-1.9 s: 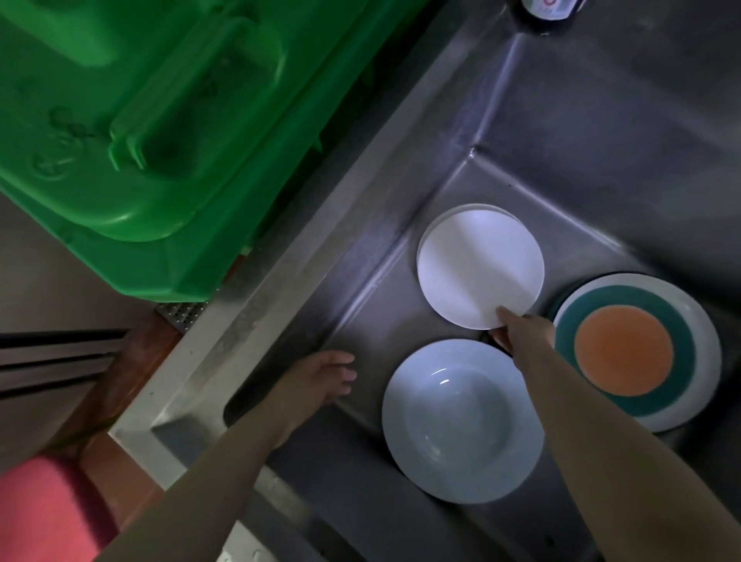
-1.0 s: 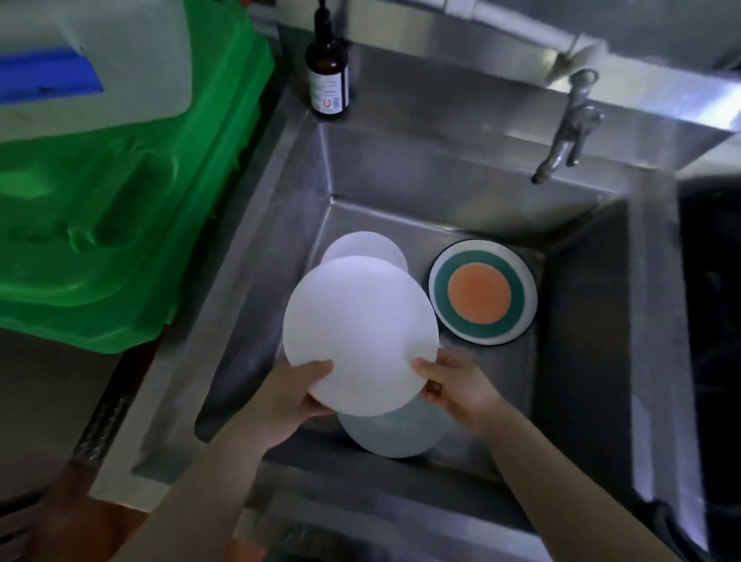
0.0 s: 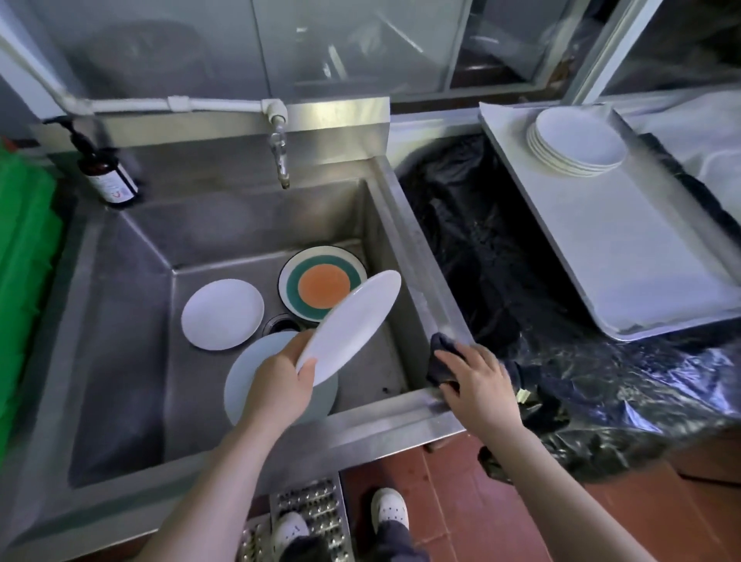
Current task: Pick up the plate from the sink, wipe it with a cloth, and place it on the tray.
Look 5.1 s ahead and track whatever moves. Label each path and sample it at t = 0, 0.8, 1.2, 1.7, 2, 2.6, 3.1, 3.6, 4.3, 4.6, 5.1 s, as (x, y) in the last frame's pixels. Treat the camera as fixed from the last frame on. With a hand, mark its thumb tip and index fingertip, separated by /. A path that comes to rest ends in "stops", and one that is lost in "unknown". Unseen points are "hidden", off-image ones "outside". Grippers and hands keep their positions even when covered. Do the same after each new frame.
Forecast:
small white plate: (350, 328) (373, 320) (346, 235) (159, 67) (129, 32) (119, 17) (171, 20) (219, 61) outside outside outside
dark grey and yellow cloth: (475, 373) (437, 350) (397, 197) (295, 218) (309, 109) (247, 96) (177, 9) outside (200, 149) (248, 158) (265, 186)
left hand: (307, 354)/(309, 323) (346, 360)/(345, 352) (326, 304)/(322, 273) (213, 200)/(197, 151) (183, 167)/(141, 103) (159, 161)/(124, 69) (189, 146)/(174, 75) (221, 175)/(222, 114) (180, 207)/(165, 123) outside/(126, 45) outside/(171, 75)
right hand: (444, 383)/(438, 351) (453, 339)/(439, 328) (423, 212)/(411, 188) (317, 241)/(259, 223) (297, 124)/(250, 77) (206, 79)/(133, 22) outside outside (133, 133)/(44, 119) (224, 145)/(131, 145) (249, 190)/(158, 174)

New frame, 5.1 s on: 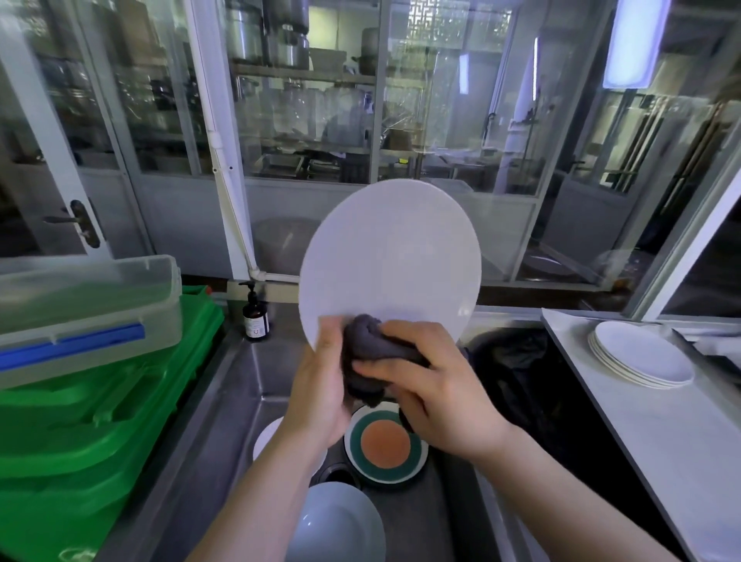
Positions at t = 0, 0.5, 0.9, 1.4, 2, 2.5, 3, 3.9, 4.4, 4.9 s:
small white plate: (390, 272) (378, 270) (404, 305) (422, 308) (383, 287) (348, 252) (360, 255) (373, 278) (382, 284) (397, 297)
dark grey and yellow cloth: (376, 353) (371, 325) (447, 318) (466, 356) (463, 350) (426, 304) (419, 308) (400, 266) (386, 305) (419, 234)
left hand: (333, 304)/(381, 317) (326, 296)/(353, 291) (370, 331)/(377, 316) (335, 345)/(377, 307) (335, 296)/(345, 279) (344, 288)/(344, 268) (354, 307)/(367, 287) (366, 321)/(380, 312) (373, 325)/(379, 317) (377, 326)/(393, 318)
right hand: (397, 370)/(362, 358) (379, 341)/(361, 317) (444, 301)/(451, 268) (471, 291)/(439, 288) (465, 290)/(445, 287) (410, 312)/(417, 270) (410, 309)/(409, 270) (410, 272)/(406, 224) (394, 320)/(387, 268) (402, 175)/(391, 139)

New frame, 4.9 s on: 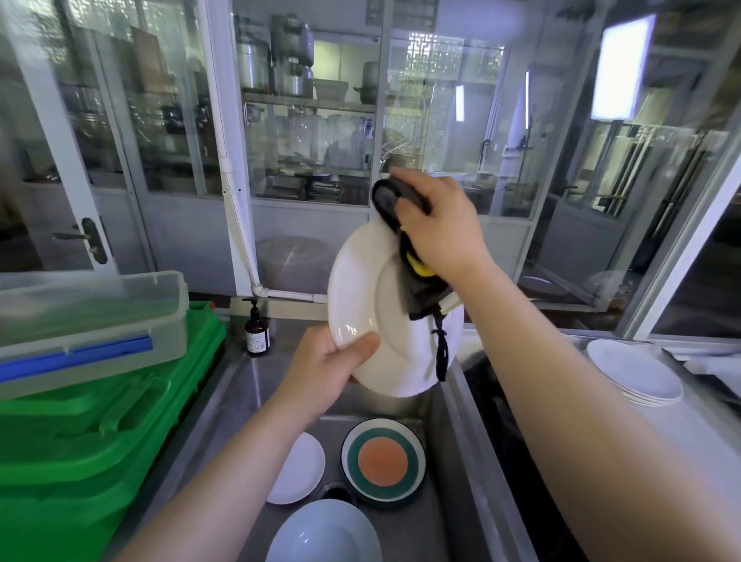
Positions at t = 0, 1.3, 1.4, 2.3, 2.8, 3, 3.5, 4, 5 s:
small white plate: (394, 308) (360, 296) (363, 292) (380, 297) (359, 258) (351, 258) (347, 257) (396, 272) (392, 285)
dark grey and yellow cloth: (415, 253) (463, 326) (448, 362) (482, 324) (397, 305) (396, 304) (379, 305) (420, 312) (439, 355)
left hand: (376, 335)/(391, 327) (323, 325)/(332, 297) (326, 325)/(336, 297) (306, 272)/(323, 266) (347, 281)/(359, 270) (338, 281)/(355, 271) (342, 285)/(359, 269) (393, 313)/(389, 299) (343, 307)/(354, 293)
right hand: (399, 201)/(389, 170) (474, 280)/(465, 281) (458, 289)/(429, 307) (474, 273)/(452, 275) (384, 298)/(397, 247) (381, 292)/(394, 240) (357, 301)/(371, 245) (416, 253)/(416, 249) (440, 314)/(454, 305)

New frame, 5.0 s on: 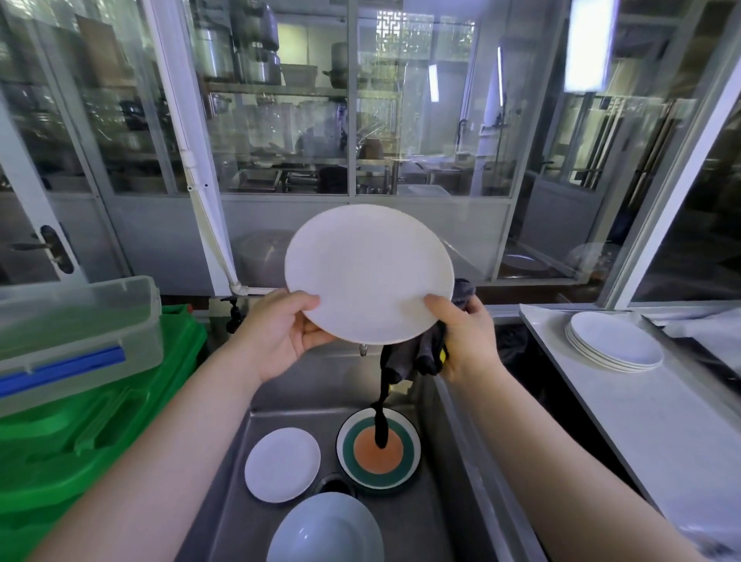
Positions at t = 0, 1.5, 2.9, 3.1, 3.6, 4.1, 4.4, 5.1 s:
small white plate: (369, 275) (367, 276) (392, 450) (406, 452) (467, 452) (580, 396) (626, 366) (621, 337)
dark grey and yellow cloth: (423, 344) (336, 310) outside outside stops
left hand: (320, 302)/(331, 286) (356, 359)/(356, 314) (366, 461)/(369, 449) (372, 455)/(379, 447) (428, 446)/(436, 444) (547, 394)/(550, 384) (589, 366)/(587, 360) (589, 363)/(586, 352)
right hand: (422, 301)/(436, 291) (342, 331)/(314, 311) outside/(493, 556) (522, 527)/(514, 506) (534, 486)/(519, 461) (646, 422)/(635, 403) (683, 391)/(672, 376) (663, 358)/(657, 347)

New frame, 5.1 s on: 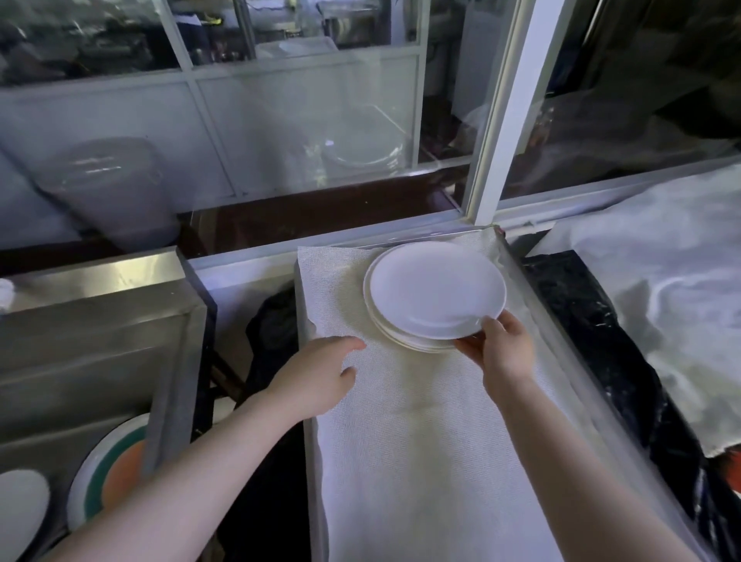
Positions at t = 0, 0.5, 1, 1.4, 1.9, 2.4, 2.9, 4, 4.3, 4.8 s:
small white plate: (17, 512) (17, 512) (17, 512) (17, 512) (17, 512) (17, 512) (17, 512) outside outside outside
left hand: (354, 361)/(363, 334) (354, 374)/(364, 344) (316, 409)/(333, 378) (105, 519)/(136, 473) outside outside outside outside outside outside
right hand: (486, 326)/(477, 309) (477, 326)/(487, 323) (399, 400)/(398, 383) (200, 488)/(199, 461) outside outside (12, 548)/(42, 532) outside outside outside

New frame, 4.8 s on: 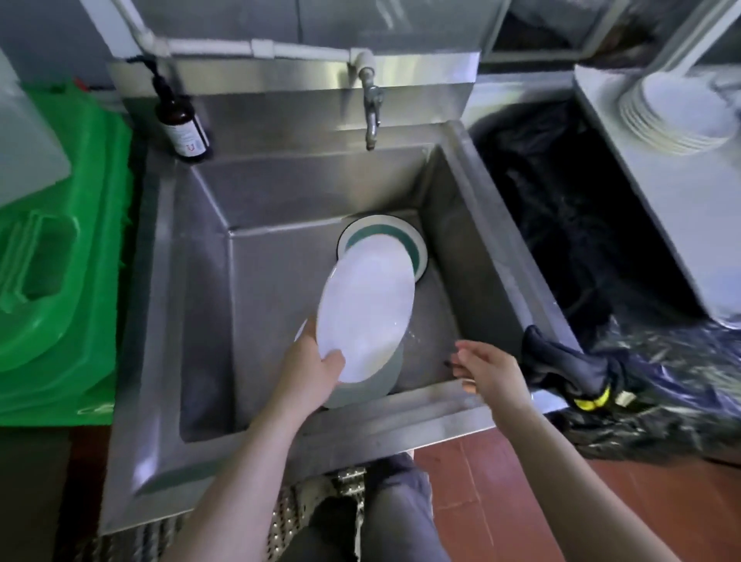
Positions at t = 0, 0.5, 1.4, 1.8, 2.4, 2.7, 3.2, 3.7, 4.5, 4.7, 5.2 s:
small white plate: (366, 308) (430, 306) (440, 235) outside outside outside outside outside outside outside outside
dark grey and yellow cloth: (570, 373) (560, 360) (582, 271) outside outside outside outside hidden outside outside outside
left hand: (331, 351)/(332, 327) (409, 345)/(410, 306) (446, 303)/(429, 264) (470, 92)/outside (484, 13)/outside (452, 25)/outside (470, 68)/outside (538, 89)/outside (542, 51)/outside (631, 27)/outside outside
right hand: (461, 355)/(454, 347) (537, 377)/(539, 338) (578, 266)/(577, 230) outside outside outside unknown

